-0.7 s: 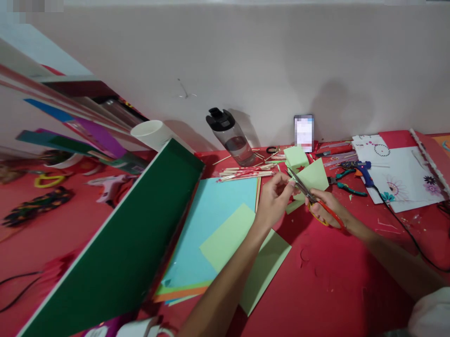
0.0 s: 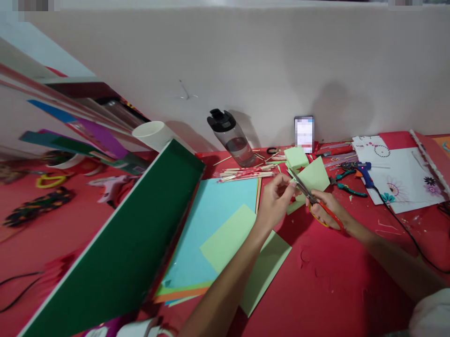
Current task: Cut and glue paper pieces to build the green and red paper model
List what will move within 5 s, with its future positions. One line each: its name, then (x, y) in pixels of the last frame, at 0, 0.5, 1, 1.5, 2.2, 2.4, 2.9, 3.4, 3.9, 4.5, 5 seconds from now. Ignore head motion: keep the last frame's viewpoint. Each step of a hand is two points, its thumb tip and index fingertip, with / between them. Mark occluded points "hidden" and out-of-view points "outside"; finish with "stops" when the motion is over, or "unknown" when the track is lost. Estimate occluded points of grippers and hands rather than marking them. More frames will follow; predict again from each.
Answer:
scissors with red and yellow handles: (313, 199) (312, 198) (312, 198) (311, 198) (309, 198) (308, 199) (314, 204) (324, 199) (324, 198) (321, 200) (312, 200)
small light green paper sheet: (314, 176) (304, 168) (303, 167) (304, 168) (305, 169) (304, 168) (300, 171) (307, 184) (302, 186) (301, 186) (301, 170)
left hand: (301, 181)/(293, 188) (303, 185)/(297, 192) (302, 183)/(297, 193) (301, 183)/(296, 191) (293, 180)/(289, 185) (290, 179)/(287, 184) (284, 173)/(278, 181) (292, 177)/(285, 183) (289, 177)/(284, 182) (289, 178)/(283, 179) (285, 177)/(282, 180)
right hand: (308, 205)/(308, 208) (309, 203)/(308, 207) (309, 203)/(309, 208) (306, 203)/(308, 208) (301, 207)/(302, 206) (302, 207)/(301, 205) (318, 211)/(312, 216) (329, 203)/(317, 211) (327, 200)/(319, 210) (324, 200)/(316, 211) (312, 203)/(308, 210)

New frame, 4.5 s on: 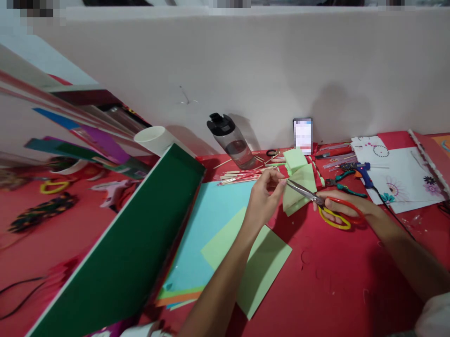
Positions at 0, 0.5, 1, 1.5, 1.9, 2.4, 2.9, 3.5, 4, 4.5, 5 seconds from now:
scissors with red and yellow handles: (320, 201) (311, 202) (307, 202) (306, 203) (308, 203) (308, 203) (308, 203) (309, 203) (309, 203) (309, 202) (312, 201)
small light green paper sheet: (300, 187) (300, 172) (300, 171) (301, 177) (302, 179) (302, 179) (303, 178) (304, 181) (304, 183) (304, 183) (304, 187)
left hand: (288, 179)/(282, 181) (284, 179)/(281, 182) (283, 179)/(281, 184) (290, 182)/(284, 188) (289, 182)/(283, 189) (290, 183)/(283, 189) (291, 182)/(284, 189) (294, 184)/(286, 191) (294, 185)/(285, 192) (294, 184)/(285, 192) (298, 188)/(291, 195)
right hand: (322, 201)/(315, 212) (311, 204)/(308, 211) (306, 210)/(301, 210) (305, 210)/(298, 211) (302, 208)/(301, 211) (302, 207)/(302, 212) (302, 207)/(303, 214) (308, 209)/(304, 212) (306, 205)/(304, 213) (306, 204)/(306, 213) (312, 202)/(306, 209)

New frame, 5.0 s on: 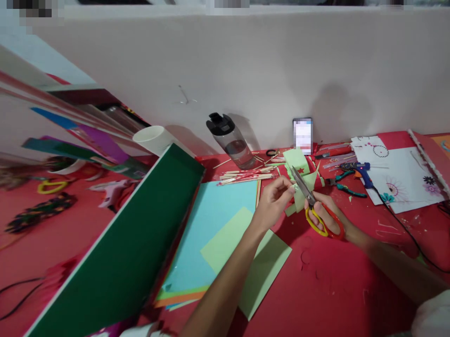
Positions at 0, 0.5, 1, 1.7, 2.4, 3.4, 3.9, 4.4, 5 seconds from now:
scissors with red and yellow handles: (312, 201) (314, 196) (386, 168) (357, 193) (353, 195) (347, 198) (345, 200) stops
small light green paper sheet: (304, 187) (316, 185) (327, 242) (325, 245) stops
tiny light green paper cutout: hidden hidden (300, 209) (331, 208) (337, 205) (339, 174) (333, 178) stops
left hand: (298, 188)/(291, 195) (309, 200)/(303, 205) (306, 210)/(294, 214) (333, 209)/(329, 213) (343, 206)/(336, 212) (338, 176)/(335, 180) (336, 179)/(330, 184) (332, 185)/(330, 186) (332, 185)/(330, 187)
right hand: (312, 202)/(306, 209) (315, 197)/(307, 205) (412, 157)/(366, 174) (345, 202)/(346, 195) (338, 205)/(344, 194) unknown

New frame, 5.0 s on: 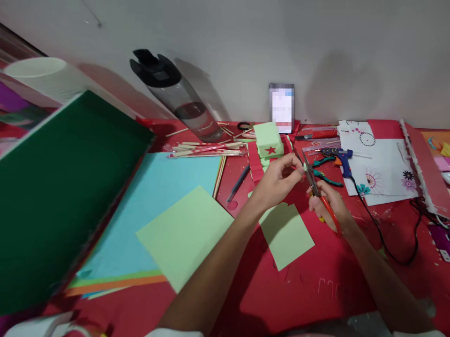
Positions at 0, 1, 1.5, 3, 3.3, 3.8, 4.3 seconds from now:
left hand: (303, 172)/(300, 175) (304, 172)/(301, 175) (303, 172)/(301, 174) (310, 171)/(304, 176) (314, 168)/(303, 178) (309, 171)/(302, 180) (307, 170)/(301, 179)

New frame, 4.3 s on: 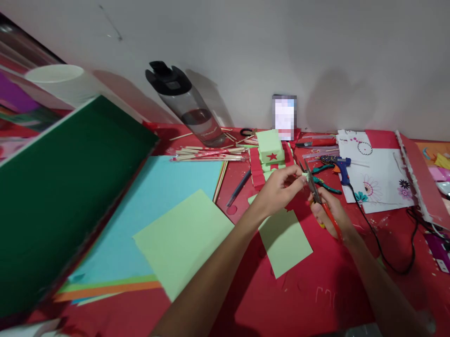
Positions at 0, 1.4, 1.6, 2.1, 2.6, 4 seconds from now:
scissors with red and yellow handles: (317, 198) (317, 197) (317, 197) (317, 197) (336, 185) hidden
tiny light green paper cutout: (306, 176) (307, 176) (307, 176) (307, 176) (312, 195) (314, 192)
left hand: (307, 177)/(301, 186) (309, 178)/(302, 188) (310, 179)/(301, 189) (310, 179)/(303, 189) (313, 197)/(308, 204) (313, 191)/(309, 197)
right hand: (307, 204)/(308, 204) (308, 204)/(308, 205) (308, 204)/(308, 205) (306, 204)/(310, 206) (315, 193)/(326, 186) unknown

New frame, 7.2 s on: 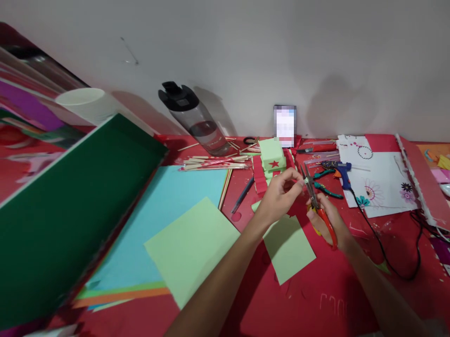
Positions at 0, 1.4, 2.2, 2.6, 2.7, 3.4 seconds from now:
scissors with red and yellow handles: (316, 203) (337, 190) (339, 190) (322, 198) (319, 200) (316, 206)
tiny light green paper cutout: (306, 181) (316, 198) (317, 199) (307, 181) (305, 179) (302, 185)
left hand: (305, 182)/(301, 187) (313, 201)/(314, 206) (317, 199)/(315, 204) (306, 184)/(302, 187) (304, 181)/(300, 185) (303, 180)/(299, 184)
right hand: (303, 215)/(306, 207) (318, 198)/(328, 190) (319, 198)/(329, 190) (308, 211)/(313, 199) (307, 213)/(311, 202) (306, 213)/(307, 208)

